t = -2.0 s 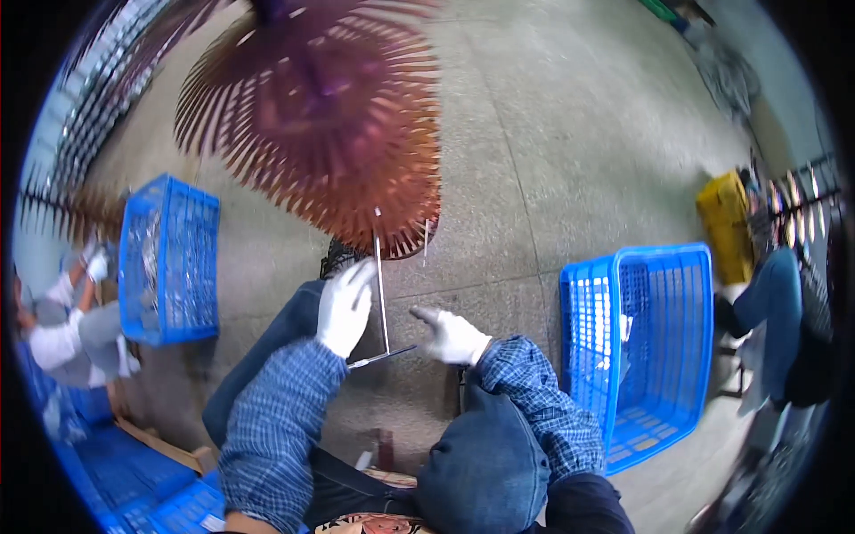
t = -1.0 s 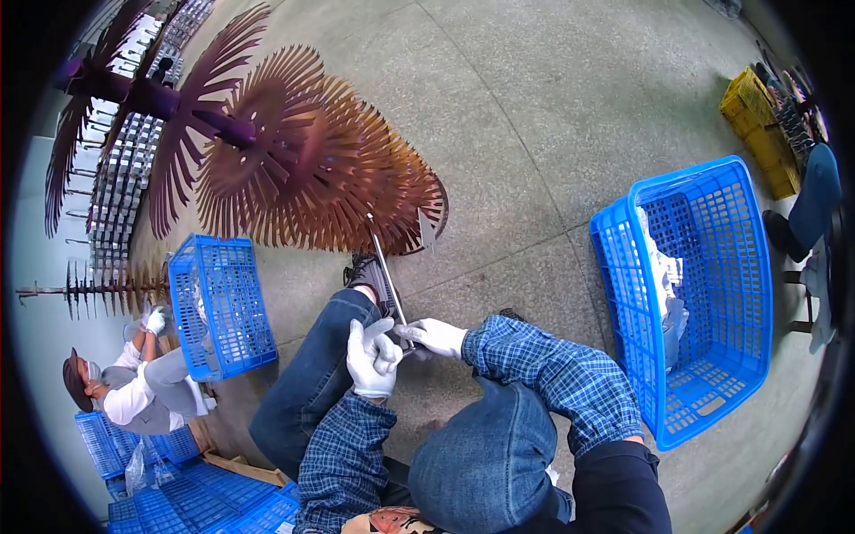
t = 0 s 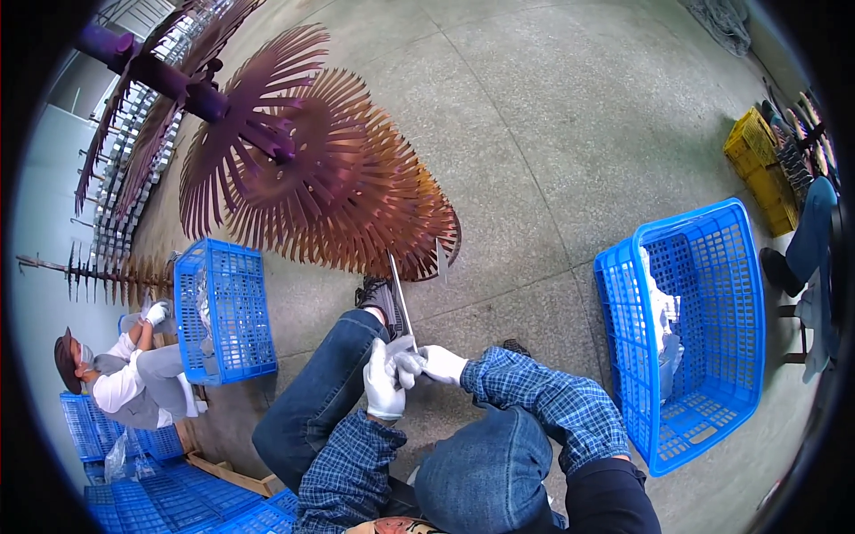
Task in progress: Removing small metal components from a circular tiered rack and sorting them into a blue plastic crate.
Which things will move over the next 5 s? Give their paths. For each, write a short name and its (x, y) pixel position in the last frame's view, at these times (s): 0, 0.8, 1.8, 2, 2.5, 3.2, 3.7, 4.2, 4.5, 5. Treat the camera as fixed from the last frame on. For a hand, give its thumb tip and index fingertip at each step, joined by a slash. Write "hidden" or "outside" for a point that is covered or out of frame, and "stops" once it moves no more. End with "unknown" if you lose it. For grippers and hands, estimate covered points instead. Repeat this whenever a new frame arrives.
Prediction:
left hand: (377, 343)/(411, 342) (398, 347)/(395, 346) (359, 269)/(364, 262) (358, 271)/(361, 265) (360, 268)/(364, 262) (360, 271)/(363, 263) (356, 270)/(359, 262) (354, 268)/(358, 262) (356, 268)/(361, 260) (360, 270)/(366, 263)
right hand: (405, 358)/(402, 367) (408, 367)/(420, 368) (420, 365)/(432, 363) (422, 365)/(433, 363) (423, 366)/(432, 360) (426, 364)/(434, 358) (423, 365)/(431, 358) (421, 365)/(429, 359) (412, 367)/(418, 368) (414, 366)/(421, 369)

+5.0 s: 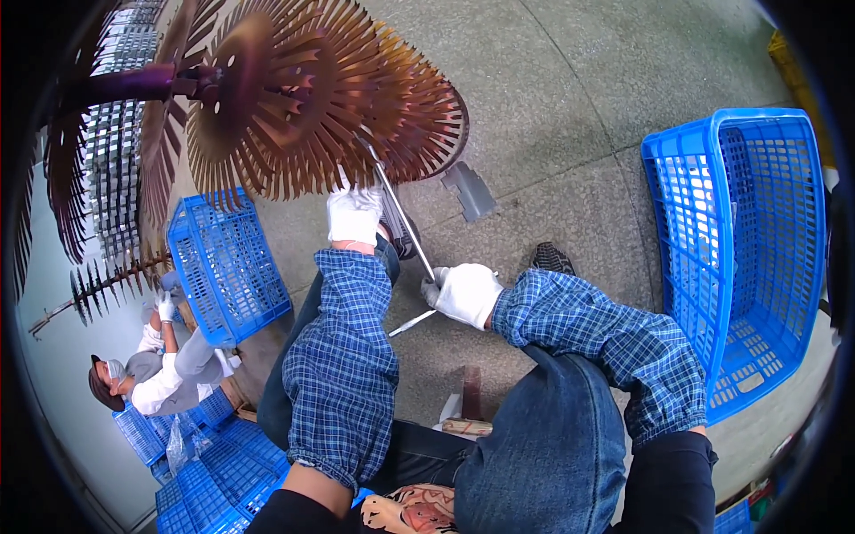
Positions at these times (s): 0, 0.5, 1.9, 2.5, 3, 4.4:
metal T-handle wrench: (406, 224) (405, 230) (403, 230) (402, 238) (391, 232) (384, 253)
left hand: (348, 179)/(354, 169) (337, 174)/(343, 167) (337, 171)/(345, 162) (349, 203)/(362, 189) (443, 268)/(457, 252) (438, 271)/(443, 267)
right hand: (428, 291)/(439, 291) (425, 304)/(436, 305) (408, 278)/(417, 306) (418, 268)/(423, 298) (423, 258)/(428, 290) (426, 333)/(433, 339)

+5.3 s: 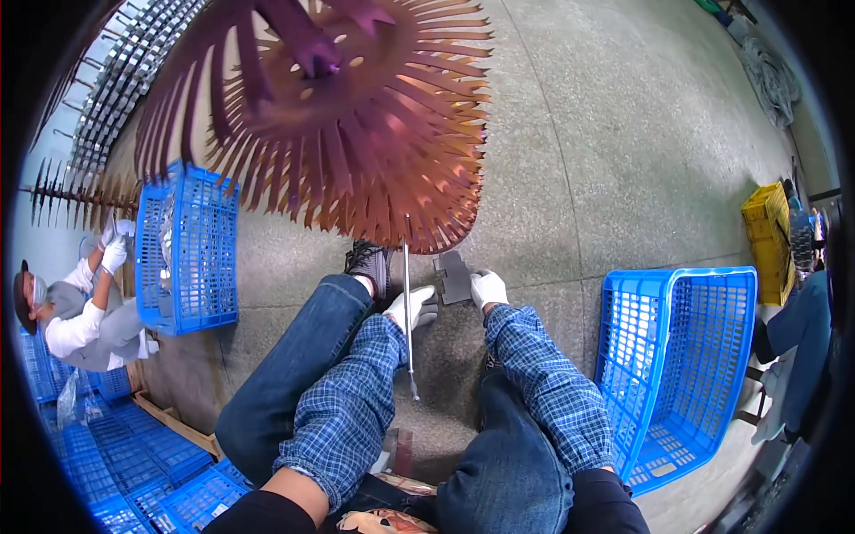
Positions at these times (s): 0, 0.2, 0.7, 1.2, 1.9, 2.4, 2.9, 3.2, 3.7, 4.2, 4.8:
flat notched metal plate: (453, 278) (452, 277) (452, 281) (440, 281) (422, 282) (420, 290) (426, 290) (502, 295) (505, 333) (478, 308) (509, 291)
left hand: (433, 291)/(438, 292) (432, 286)/(438, 289) (435, 285)/(443, 288) (426, 284)/(428, 286) (426, 297)/(433, 292) (414, 290)/(410, 288) (419, 287)/(418, 294) (360, 293)/(356, 282) (479, 360)/(495, 324) (456, 323)/(459, 323) (498, 342)/(496, 317)
right hand: (473, 274)/(474, 277) (473, 274)/(473, 281) (469, 278)/(460, 288) (463, 276)/(454, 282) (446, 286)/(441, 292) (446, 295)/(444, 299) (435, 294)/(445, 304) (517, 289)/(513, 298) (542, 318)/(521, 314) (542, 316)/(536, 294) (499, 314)/(499, 289)

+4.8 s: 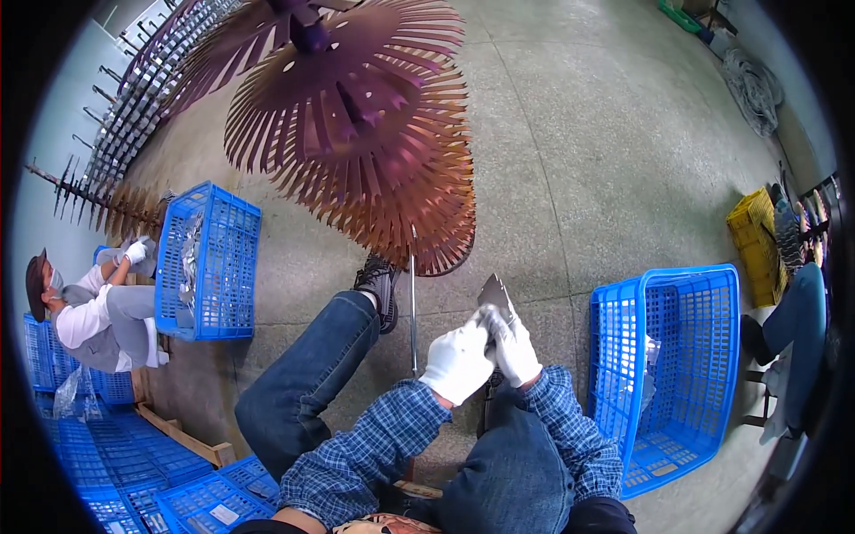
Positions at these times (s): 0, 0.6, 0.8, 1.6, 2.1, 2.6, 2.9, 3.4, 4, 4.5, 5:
metal T-handle wrench: (413, 304) (409, 309) (410, 313) (415, 295) (423, 293) (447, 380) stops
flat notched metal plate: (496, 296) (479, 270) (478, 268) (475, 266) (473, 265) (482, 252) (477, 256) (482, 252) (479, 252) (477, 253) (463, 258)
left hand: (487, 340)/(485, 318) (397, 295)/(401, 283) (402, 297)/(404, 284) (416, 303)/(416, 289) (427, 306)/(425, 290) (445, 273)/(446, 249) (449, 257)/(448, 234) (457, 252)/(457, 230) (462, 258)/(463, 243) (458, 254)/(459, 234) (403, 289)/(405, 271)
right hand: (488, 317)/(488, 297) (484, 274)/(476, 274) (479, 270)/(471, 271) unknown

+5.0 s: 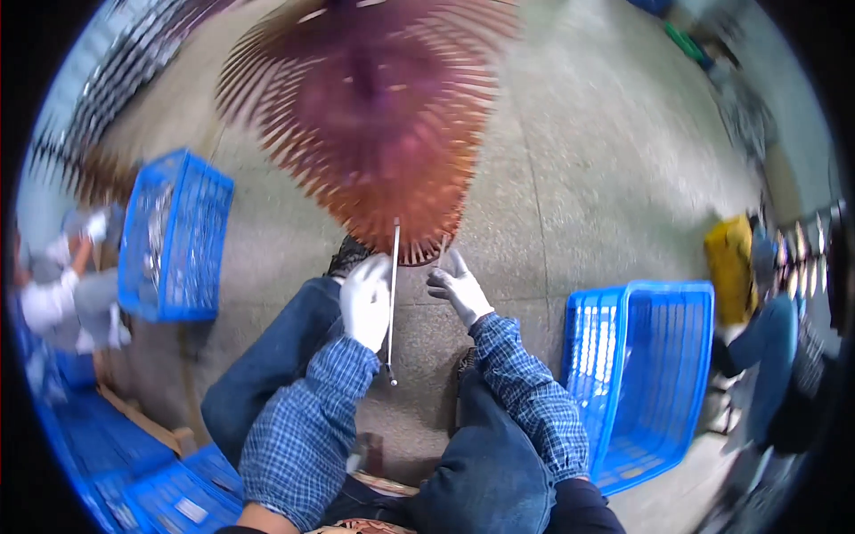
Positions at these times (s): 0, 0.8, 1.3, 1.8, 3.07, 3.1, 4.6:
metal T-handle wrench: (391, 304) (391, 304) (400, 307) (399, 301) (410, 298) (411, 299) (405, 331)
left hand: (381, 280)/(384, 261) (373, 266)/(393, 266) (385, 321)/(402, 323) (391, 335)/(408, 340) (394, 335)/(393, 336) (393, 335)/(392, 336) (357, 337)/(365, 342)
right hand: (436, 272)/(442, 251) (421, 290)/(430, 271) (388, 386)/(389, 372) (396, 376)/(395, 374) (419, 367)/(426, 363) (420, 368)/(426, 363) (433, 367)/(433, 360)

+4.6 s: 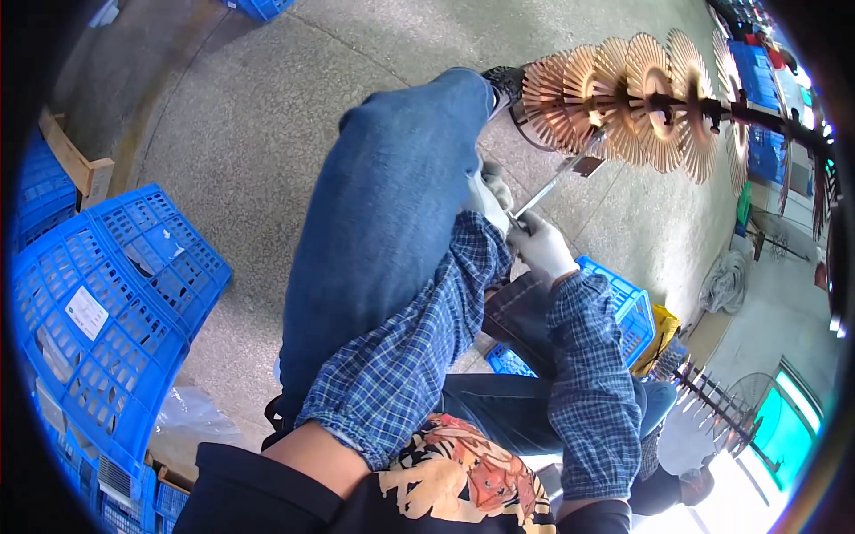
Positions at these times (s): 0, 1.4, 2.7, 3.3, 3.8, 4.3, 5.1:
metal T-handle wrench: (541, 194) (560, 167) (567, 155) (569, 168) (552, 165) (554, 161) (565, 173)
left hand: (470, 158)/(487, 171) (471, 150)/(487, 176) (498, 155)/(499, 185) (511, 175)/(503, 209) (503, 169)/(490, 197) (490, 156)/(506, 180) (503, 176)/(524, 189)
right hand: (516, 236)/(513, 228) (518, 192)/(512, 228) (521, 178)/(504, 204) (531, 189)/(512, 212) (522, 182)/(500, 193) (501, 183)/(497, 190) (512, 188)/(500, 191)

